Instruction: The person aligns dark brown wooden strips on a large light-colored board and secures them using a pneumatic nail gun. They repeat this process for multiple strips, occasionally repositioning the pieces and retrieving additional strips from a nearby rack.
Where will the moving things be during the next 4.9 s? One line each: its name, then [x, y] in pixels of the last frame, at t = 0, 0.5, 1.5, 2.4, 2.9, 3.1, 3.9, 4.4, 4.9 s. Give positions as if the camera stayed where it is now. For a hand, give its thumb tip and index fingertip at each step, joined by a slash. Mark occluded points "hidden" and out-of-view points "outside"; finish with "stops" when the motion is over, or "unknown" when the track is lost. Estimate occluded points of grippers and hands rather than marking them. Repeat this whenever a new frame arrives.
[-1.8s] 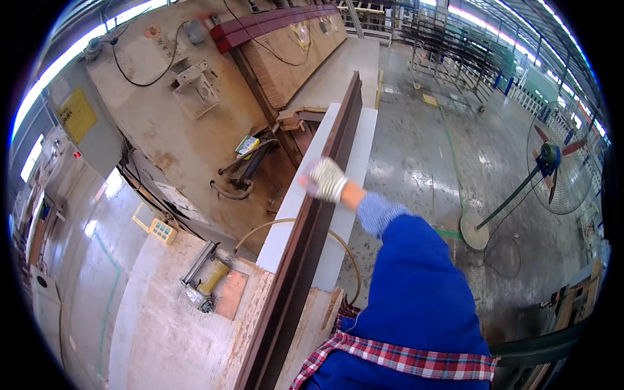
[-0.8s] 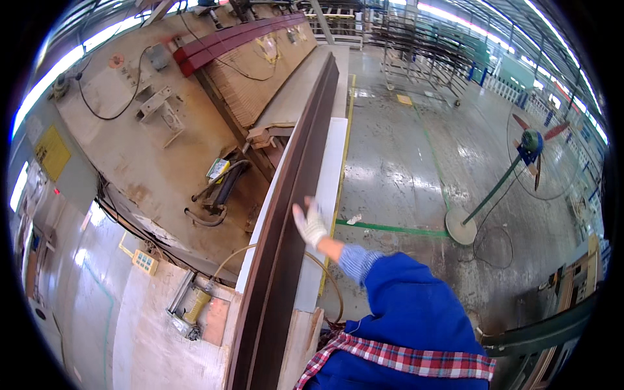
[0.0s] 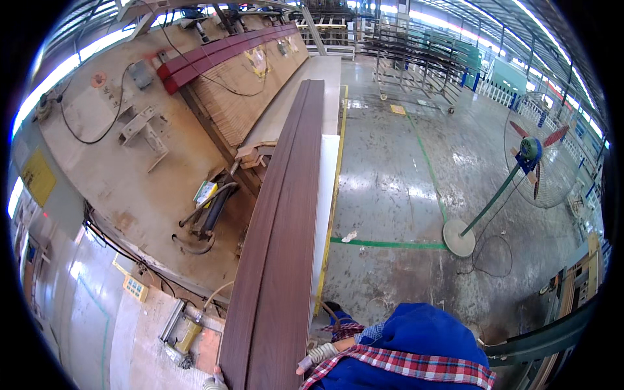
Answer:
dark brown wooden panel with attached strip: [283, 244] [295, 169] [281, 109] hidden hidden hidden hidden hidden hidden
left hand: [226, 370]/[217, 380] [248, 261]/[244, 277] [279, 224]/[274, 221] [315, 336]/[306, 338] outside outside outside unknown
right hand: [296, 363]/[296, 369] [315, 211]/[310, 216] [282, 147]/[284, 156] [300, 280]/[294, 280] outside outside unknown

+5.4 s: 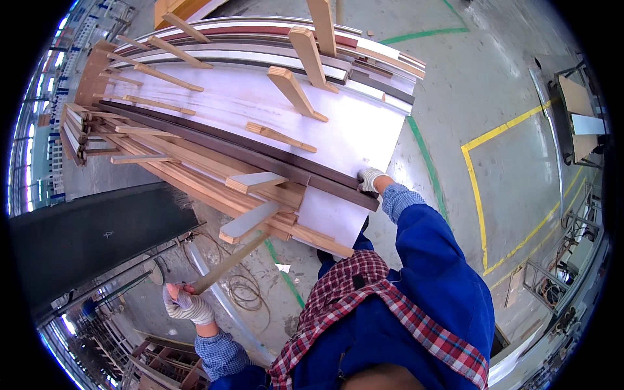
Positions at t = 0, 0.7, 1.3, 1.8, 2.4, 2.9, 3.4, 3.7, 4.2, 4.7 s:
narrow dark brown wooden strip: [229, 139] [228, 132] [221, 136] [303, 209] [387, 322] [415, 354] [449, 371] [433, 370] [419, 365] [413, 359]
left hand: [166, 285]/[183, 291] [168, 288]/[184, 294] [184, 277]/[188, 283] [243, 189]/[250, 180] outside outside outside outside outside outside
right hand: [358, 190]/[361, 179] [356, 184]/[371, 172] [380, 206]/[390, 197] [508, 352]/[517, 345] [443, 362]/[455, 357] outside outside outside outside outside

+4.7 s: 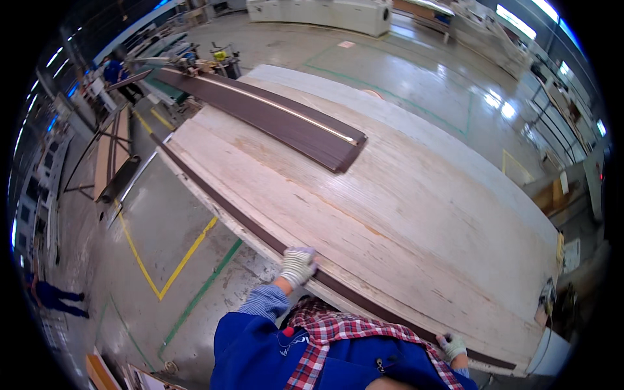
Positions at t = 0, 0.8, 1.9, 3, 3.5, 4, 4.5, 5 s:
narrow dark brown wooden strip: [307, 270] [281, 255] [280, 251] [279, 248] [297, 263] [302, 266] [306, 270] [323, 278]
dark brown grooved wooden panel: [258, 110] [280, 115] [285, 125] [310, 136] [330, 148] [356, 161] [365, 168] [370, 173]
left hand: [318, 258]/[313, 253] [310, 262]/[304, 261] [314, 260]/[309, 260] [315, 260]/[310, 256] [308, 255]/[301, 253] [304, 249]/[295, 246] [304, 251]/[296, 245] [361, 218]/[353, 219]
right hand: [436, 339]/[443, 341] [383, 181]/[382, 186] [430, 211]/[429, 219] [469, 239]/[465, 246] [478, 246]/[475, 253] [485, 258]/[482, 263] [495, 268]/[492, 273] [506, 280]/[501, 284]

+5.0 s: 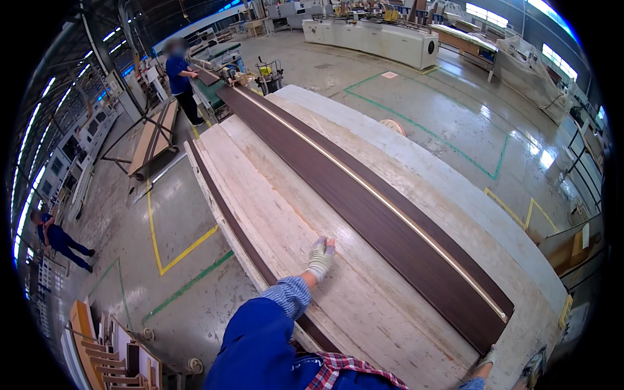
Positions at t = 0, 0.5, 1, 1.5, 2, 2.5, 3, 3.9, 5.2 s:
narrow dark brown wooden strip: [268, 276] [268, 276] [268, 276] [268, 276] [268, 276] [268, 276] [329, 342] [409, 322] [364, 280]
dark brown grooved wooden panel: [366, 203] [377, 220] [371, 227] [375, 256] [398, 335] [397, 331] [378, 352] stops
left hand: [331, 242]/[326, 241] [343, 228]/[349, 236] [343, 213]/[336, 226] [361, 257]/[354, 258] [325, 294]/[330, 300] [355, 326]/[353, 332] [290, 314]/[293, 300] [364, 312]/[384, 302] [387, 322]/[398, 309]
right hand: [494, 344]/[487, 348] [500, 355]/[495, 359] [509, 368]/[505, 371] outside outside outside/[394, 389] outside [488, 376]/[496, 374] [484, 388]/[493, 387]

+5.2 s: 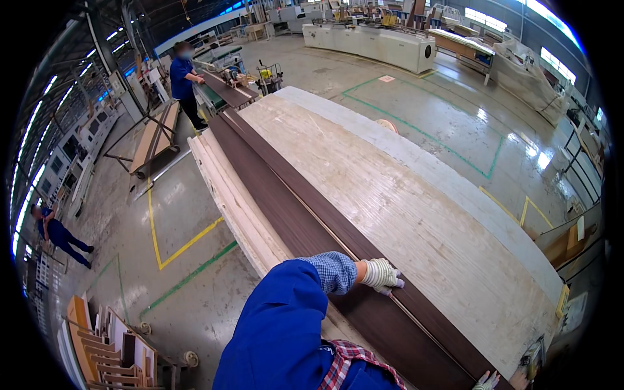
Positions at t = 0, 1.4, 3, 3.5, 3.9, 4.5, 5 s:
narrow dark brown wooden strip: [366, 255] [363, 265] [379, 288] [416, 331] [408, 337] stops
left hand: [388, 297]/[398, 285] [388, 299]/[398, 287] [377, 295]/[386, 276] [468, 385]/[478, 374] [467, 387]/[478, 377] [470, 386]/[478, 377] [474, 388]/[482, 379]
right hand: [487, 371]/[497, 370] [486, 370]/[498, 369] [463, 371]/[480, 375] [495, 381]/[510, 375] [519, 344]/[527, 335] unknown

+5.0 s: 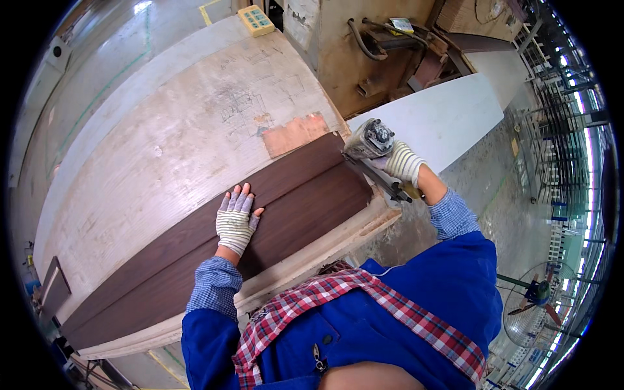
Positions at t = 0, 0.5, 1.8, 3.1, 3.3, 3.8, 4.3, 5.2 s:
narrow dark brown wooden strip: [195, 234] [206, 216] [109, 249] stops
pneumatic nail gun: [375, 153] [398, 162] [121, 346] [52, 324] [52, 320] [54, 319] [54, 317] [120, 372]
left hand: [260, 210]/[251, 196] [279, 208]/[269, 192] [121, 300]/[113, 295] [68, 304]/[66, 305] [68, 305]/[66, 306] [67, 305]/[66, 305] [66, 309]/[65, 308] [82, 300]/[78, 290]
right hand: [366, 161]/[363, 151] [396, 159]/[398, 159] [135, 331]/[132, 325] [56, 318]/[56, 315] [56, 315]/[56, 311] [58, 313]/[57, 311] [57, 312]/[56, 307] [130, 367]/[137, 362]

